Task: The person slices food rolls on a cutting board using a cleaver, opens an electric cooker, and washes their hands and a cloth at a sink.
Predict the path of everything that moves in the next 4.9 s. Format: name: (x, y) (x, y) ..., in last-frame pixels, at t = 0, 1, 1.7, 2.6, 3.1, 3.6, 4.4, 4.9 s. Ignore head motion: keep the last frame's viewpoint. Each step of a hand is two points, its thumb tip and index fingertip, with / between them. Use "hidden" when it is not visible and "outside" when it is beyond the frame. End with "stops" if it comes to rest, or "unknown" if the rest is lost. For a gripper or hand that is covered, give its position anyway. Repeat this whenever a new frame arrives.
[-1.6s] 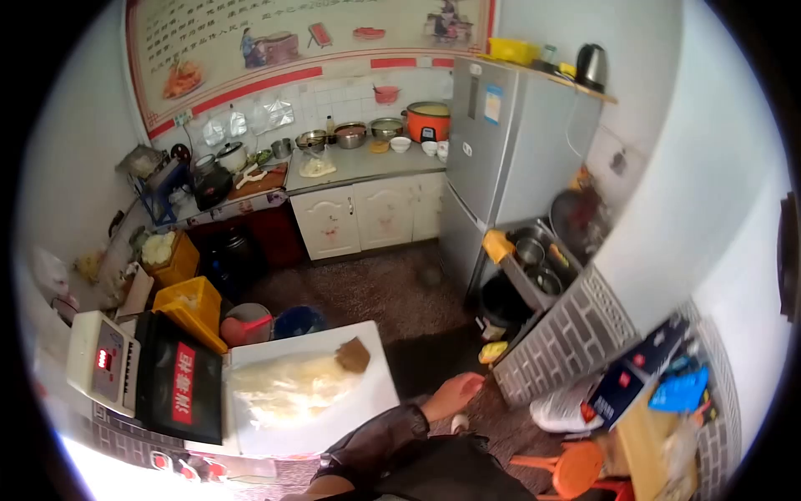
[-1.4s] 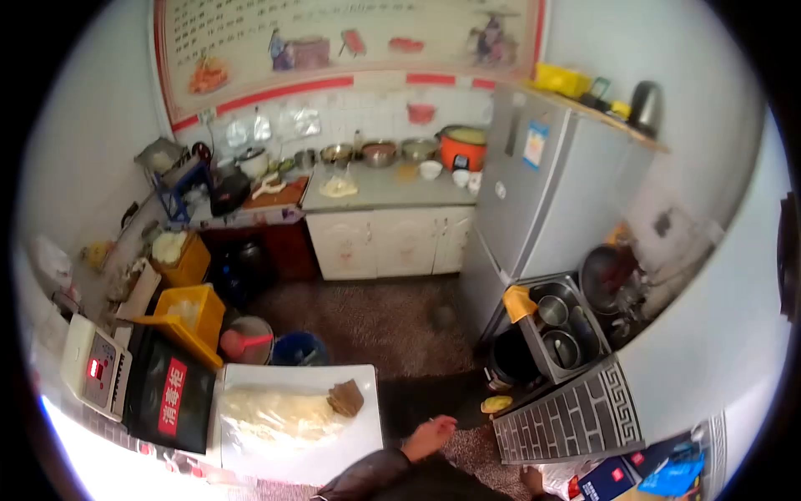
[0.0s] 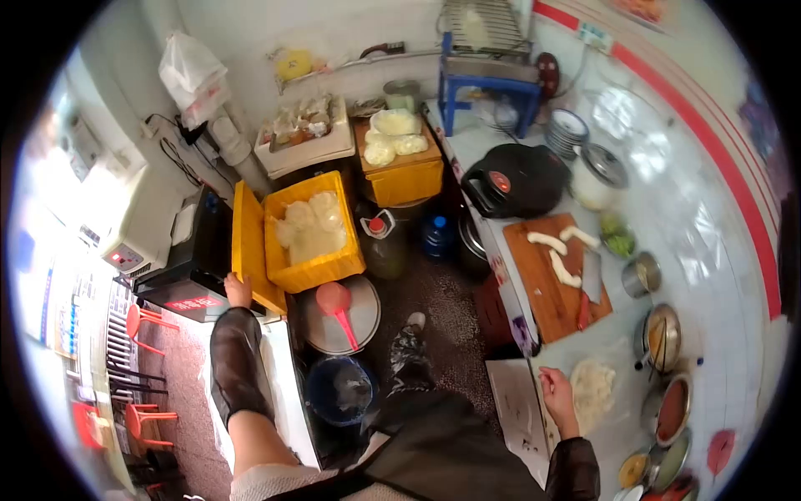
cleaver with red handle: (589, 281) (589, 281) (590, 278) (581, 299) (578, 297) (579, 284) (575, 292) (573, 282)
yellow insulated box lid: (250, 248) (274, 173) (454, 160) stops
left hand: (246, 274)/(234, 272) (287, 217)/(268, 205) (570, 275)/(579, 267) (577, 293)/(585, 292) (577, 292)/(582, 291) stops
right hand: (545, 378)/(543, 371) (487, 264)/(486, 260) (587, 298)/(591, 294) (583, 320)/(587, 322) (582, 316)/(585, 318) (580, 305)/(583, 308) (575, 311)/(581, 309) (576, 300)/(578, 300)

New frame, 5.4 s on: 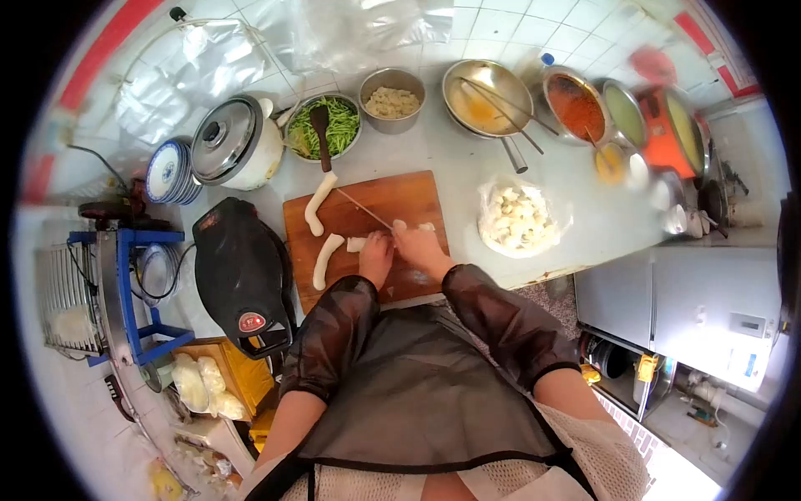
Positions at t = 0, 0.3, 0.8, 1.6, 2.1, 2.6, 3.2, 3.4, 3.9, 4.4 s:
cleaver with red handle: (367, 210) (370, 218) (373, 218) (379, 229) (392, 231) (394, 230) (371, 215) (380, 217) (366, 209) (379, 219)
white food roll: (360, 245) (359, 247) (357, 248) (357, 252) (374, 243) stops
right hand: (398, 236)/(402, 231) (398, 244)/(402, 240) (399, 241)/(403, 236) (403, 259)/(408, 256) (418, 254)/(422, 248) (426, 258)/(429, 253) (402, 246)/(404, 237) (406, 243)/(408, 237) (392, 233)/(392, 225) (411, 245)/(414, 243)

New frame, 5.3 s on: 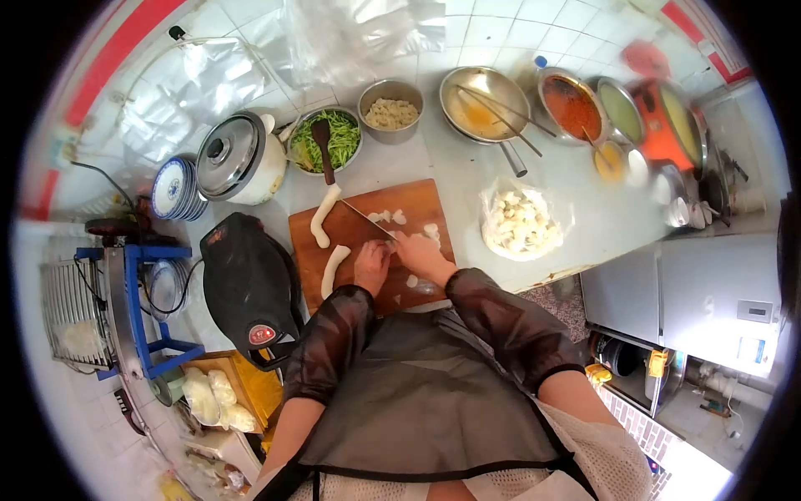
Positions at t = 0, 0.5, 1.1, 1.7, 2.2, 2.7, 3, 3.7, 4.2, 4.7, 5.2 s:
cleaver with red handle: (369, 220) (378, 228) (384, 242) (411, 253) (393, 227) (379, 232) (394, 239) (363, 224) (364, 224) (365, 227) (443, 220)
white food roll: (378, 248) (380, 248) (376, 253) (364, 259) (390, 244) (386, 246) (389, 246) (379, 249) stops
left hand: (386, 256)/(386, 250) (386, 254)/(384, 248) (386, 256)/(384, 251) (370, 266)/(361, 257) (394, 250)/(389, 241) (394, 248)/(393, 244) (391, 251)/(390, 248) (390, 251)/(389, 249) (388, 253)/(386, 250) (386, 256)/(385, 250) (399, 212)/(410, 215)
right hand: (396, 243)/(400, 238) (409, 250)/(412, 247) (416, 264)/(420, 260) (440, 278)/(444, 274) (424, 245)/(427, 241) (412, 255)/(414, 254) (428, 263)/(430, 259) (396, 243)/(397, 238) (392, 247)/(394, 240) (391, 248)/(393, 241) (455, 225)/(455, 241)

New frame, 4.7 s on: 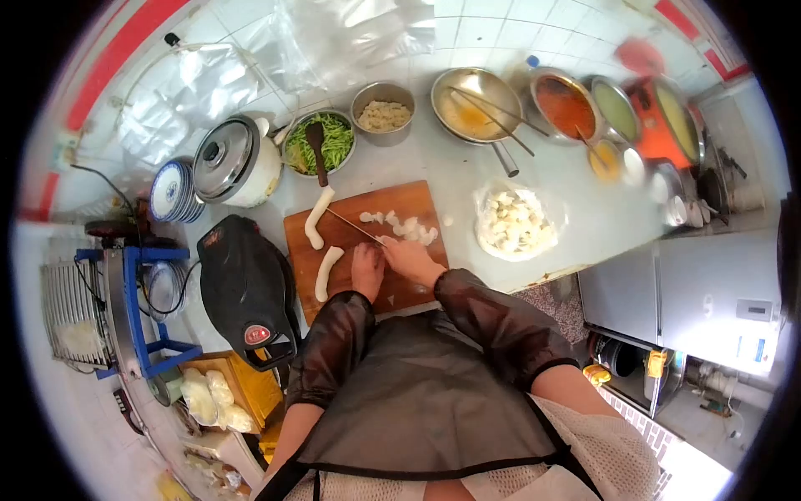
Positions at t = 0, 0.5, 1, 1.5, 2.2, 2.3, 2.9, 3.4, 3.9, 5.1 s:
cleaver with red handle: (357, 228) (431, 219) (420, 244) (533, 223) (563, 239) (567, 241) (440, 233) (400, 211) stops
clear plastic bag of sliced rolls: (516, 222) (516, 222) (516, 222) (516, 222) (516, 222) (516, 222) (516, 222) (503, 222) (517, 227) (498, 214)
bunch of white roll slices: (407, 228) (407, 233) (404, 231) (518, 215) hidden hidden hidden hidden hidden hidden
left hand: (379, 256)/(377, 251) (390, 213)/(402, 216) (409, 253)/(404, 213) (519, 226)/(524, 192) (443, 220)/(448, 213) (454, 213)/(457, 206) (396, 225)/(393, 212) (469, 218)/(457, 208) (489, 204)/(494, 197) (385, 241)/(381, 227)
right hand: (383, 249)/(385, 242) (446, 225)/(446, 241) (429, 270)/(428, 276) (540, 257)/(544, 258) (569, 268)/(562, 270) (572, 270)/(565, 273) (468, 277)/(463, 256) (522, 177)/(527, 168) (524, 203)/(529, 191) (474, 240)/(469, 231)

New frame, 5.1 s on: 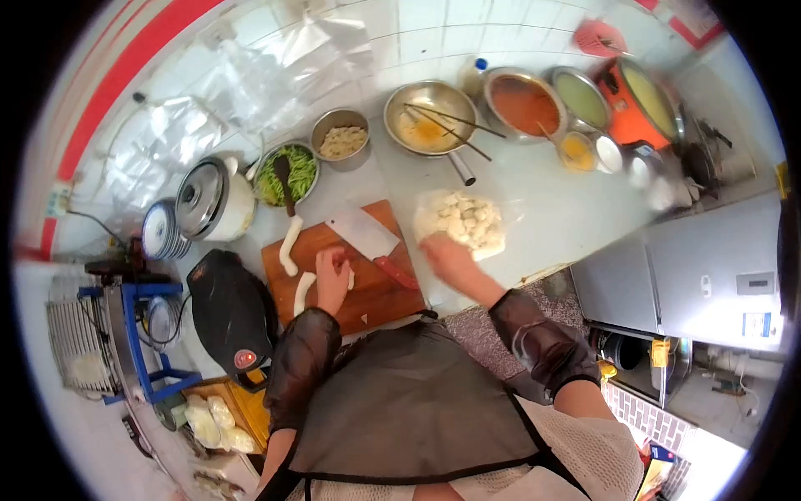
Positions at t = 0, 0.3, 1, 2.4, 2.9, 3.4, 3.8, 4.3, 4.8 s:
cleaver with red handle: (364, 234) (360, 231) (363, 265) (335, 244) (330, 241) (333, 243) (334, 246) (340, 253) (347, 264)
left hand: (347, 263)/(342, 250) (353, 287)/(341, 272) (360, 269)/(359, 261) (358, 270)/(357, 265) (356, 272)/(355, 267) (356, 273)/(355, 268) (356, 274)/(355, 271) (354, 278)/(353, 273) (353, 280)/(352, 277)
right hand: (430, 254)/(424, 246) (383, 256)/(381, 249) (397, 292)/(395, 284) (367, 270)/(358, 254) (360, 266)/(354, 255) (363, 266)/(358, 255) (367, 273)/(362, 260) (372, 274)/(364, 262) (376, 289)/(370, 277)

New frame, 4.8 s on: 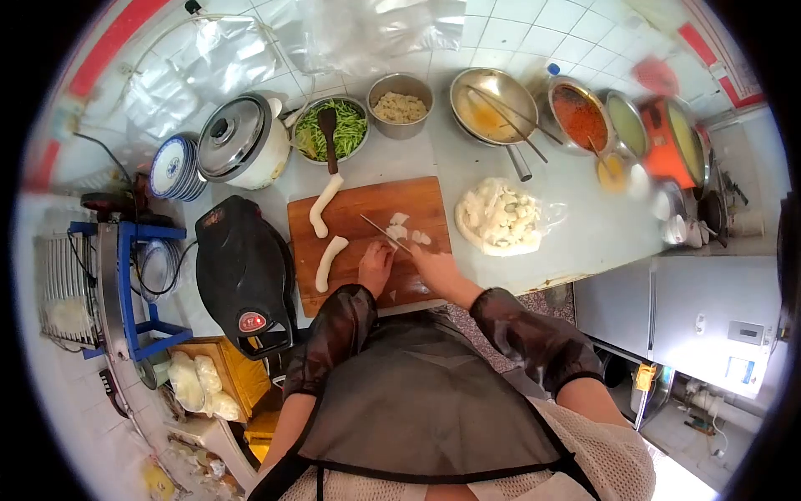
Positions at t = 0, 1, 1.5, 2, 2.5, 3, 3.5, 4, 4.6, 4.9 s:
cleaver with red handle: (388, 235) (401, 221) (392, 244) (373, 230) (362, 226) (359, 225) (366, 233) (368, 244) (347, 230) (369, 248)
white food roll: (325, 262) (361, 248) (369, 258) (368, 258) stops
left hand: (391, 253)/(391, 250) (370, 249)/(369, 239) (393, 251)/(391, 246) (388, 251)/(388, 250) (386, 256)/(385, 254) (383, 257)/(382, 254) (381, 257)/(381, 252) (378, 259)/(378, 256) stops
right hand: (418, 266)/(413, 253) (427, 244)/(429, 232) (429, 271)/(424, 258) (410, 262)/(402, 246) (397, 254)/(387, 232) (394, 251)/(381, 231) (403, 256)/(393, 239) (411, 269)/(402, 255) (385, 257)/(377, 242) (404, 274)/(395, 258)

